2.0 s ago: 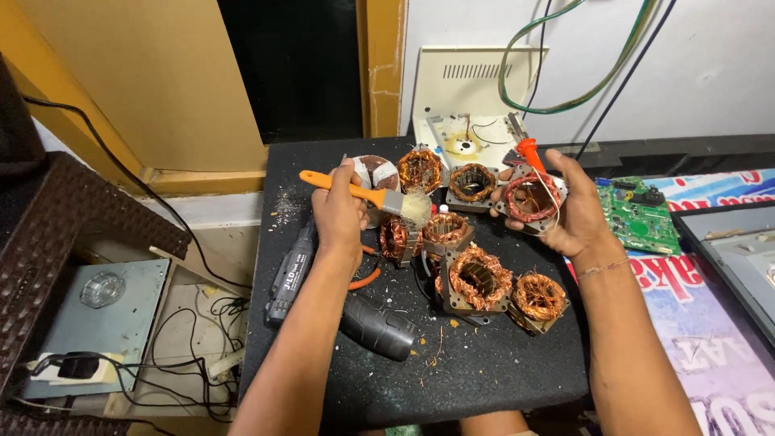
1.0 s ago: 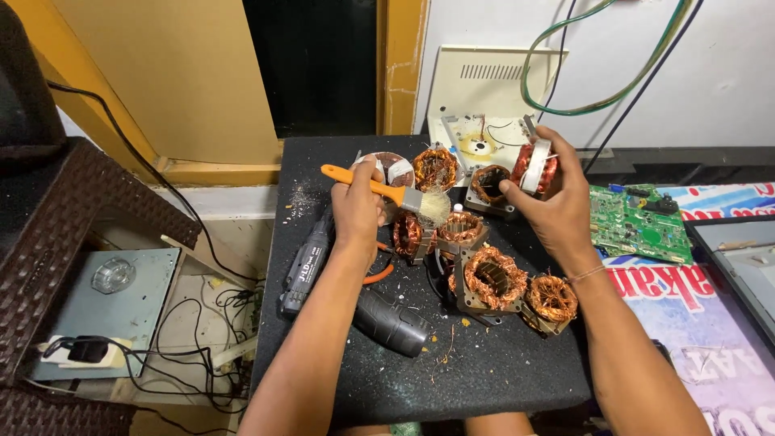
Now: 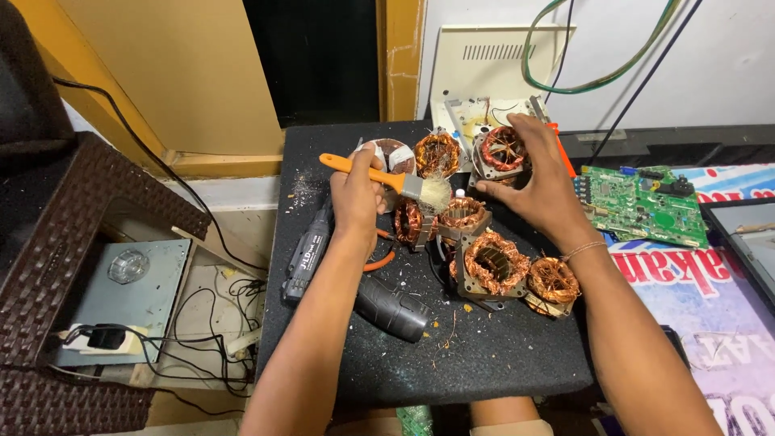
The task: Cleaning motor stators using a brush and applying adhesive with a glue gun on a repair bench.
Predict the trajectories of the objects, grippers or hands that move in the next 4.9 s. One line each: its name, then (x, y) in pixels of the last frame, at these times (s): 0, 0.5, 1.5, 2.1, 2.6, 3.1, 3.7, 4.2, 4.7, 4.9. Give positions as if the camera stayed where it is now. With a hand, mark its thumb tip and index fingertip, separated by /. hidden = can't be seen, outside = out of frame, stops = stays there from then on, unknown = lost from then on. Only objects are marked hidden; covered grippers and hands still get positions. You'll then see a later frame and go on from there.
small stator with pale copper windings: (463, 218) (463, 218) (471, 213) (475, 179) (460, 173) (462, 185) stops
large stator with bright copper windings: (494, 265) (494, 265) (494, 265) (494, 265) (494, 265) (494, 265) (491, 264) (501, 256) (487, 252) (487, 251)
left hand: (370, 149)/(380, 170) (348, 146)/(364, 168) (352, 145)/(368, 167) (355, 144)/(369, 167) stops
right hand: (478, 189)/(508, 118) (475, 190)/(479, 180) (481, 197)/(487, 207) (489, 169)/(497, 176) (455, 183)/(473, 177) (466, 185)/(474, 179) (489, 261)/(461, 242) (518, 201)/(507, 219) (483, 235)/(463, 229) (482, 236)/(463, 231)

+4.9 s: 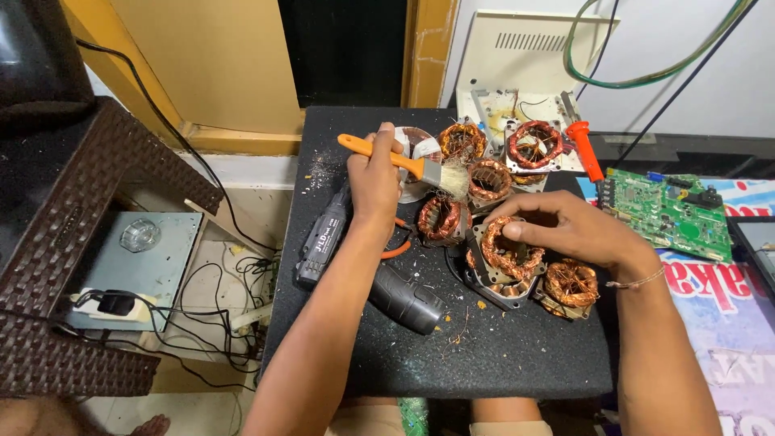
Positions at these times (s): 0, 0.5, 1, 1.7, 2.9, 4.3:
right hand: (506, 233)/(485, 226) (517, 232)/(494, 223) (518, 214)/(506, 221) (519, 209)/(512, 222) (516, 227)/(535, 246) (518, 233)/(523, 244)

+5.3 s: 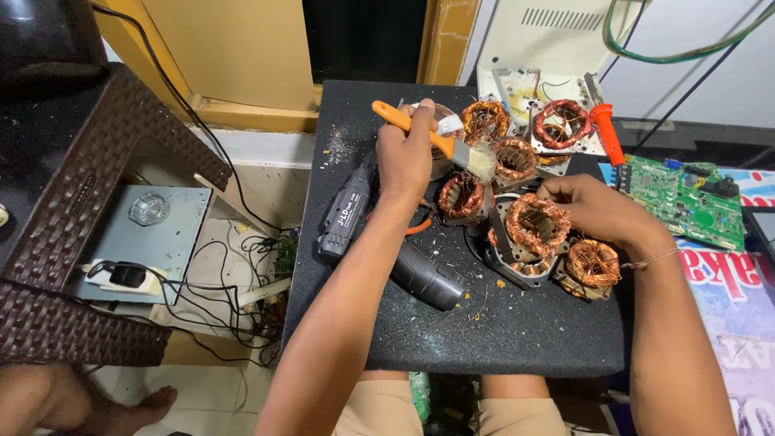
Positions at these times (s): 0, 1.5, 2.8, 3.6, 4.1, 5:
left hand: (426, 104)/(432, 136) (432, 105)/(437, 138) (434, 106)/(438, 137) (438, 107)/(444, 138) (446, 110)/(448, 140) (448, 112)/(447, 141)

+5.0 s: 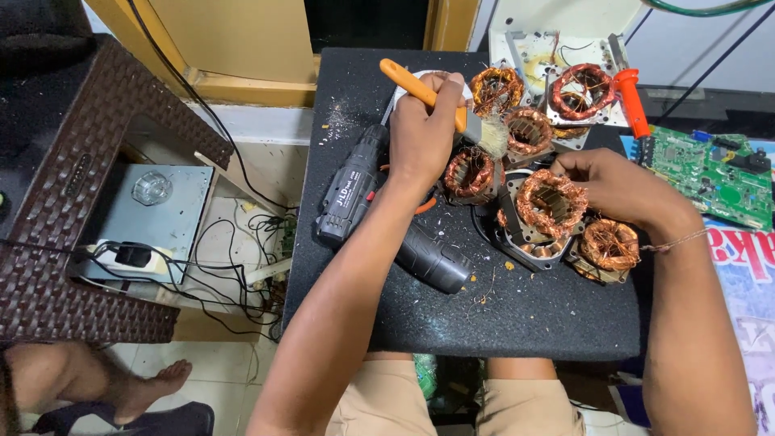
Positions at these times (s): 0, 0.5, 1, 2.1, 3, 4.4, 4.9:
orange-handled paintbrush: (446, 107) (447, 108) (448, 107) (460, 110) (469, 116) stops
left hand: (455, 79)/(454, 113) (457, 81)/(454, 114) (465, 82)/(454, 118) (480, 90)/(464, 120) (492, 100)/(480, 119) (498, 108)/(483, 124) (499, 108)/(483, 129)

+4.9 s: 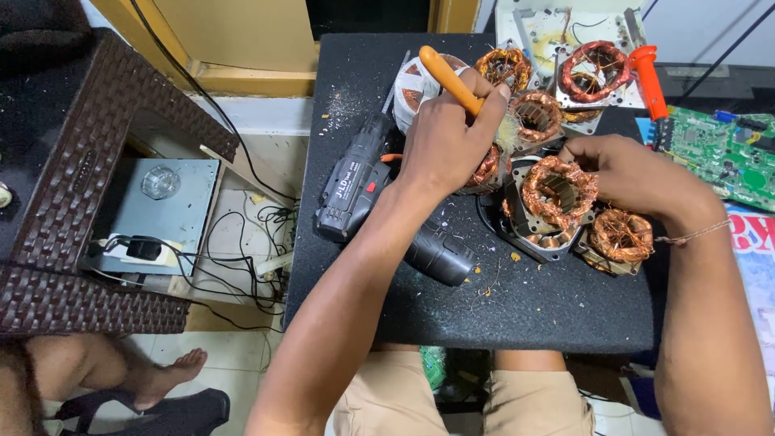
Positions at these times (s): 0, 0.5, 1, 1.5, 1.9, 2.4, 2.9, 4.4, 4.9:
orange-handled paintbrush: (473, 104) (476, 107) (477, 109) (478, 110) (480, 111) (481, 113) stops
left hand: (503, 91)/(486, 114) (506, 96)/(487, 117) (508, 100)/(491, 118) (508, 100)/(490, 118) (509, 100)/(492, 117) (510, 101)/(492, 119) (509, 103)/(492, 118) (510, 104)/(493, 119) (516, 105)/(496, 123)

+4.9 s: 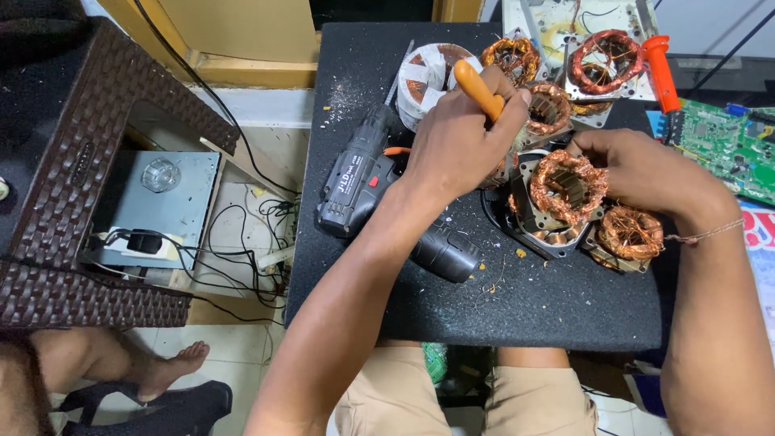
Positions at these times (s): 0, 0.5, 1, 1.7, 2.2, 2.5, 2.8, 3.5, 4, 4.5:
orange-handled paintbrush: (493, 108) (493, 108) (494, 109) (500, 112) (498, 119) (498, 121) (495, 122) (494, 124) (497, 129) (501, 132)
left hand: (525, 96)/(504, 115) (524, 98)/(505, 115) (525, 99)/(506, 115) (530, 107)/(509, 116) (530, 107)/(518, 118) (529, 104)/(522, 119) (526, 102)/(525, 110) (524, 113)/(523, 99) (529, 127)/(531, 117) (526, 124)/(530, 115)

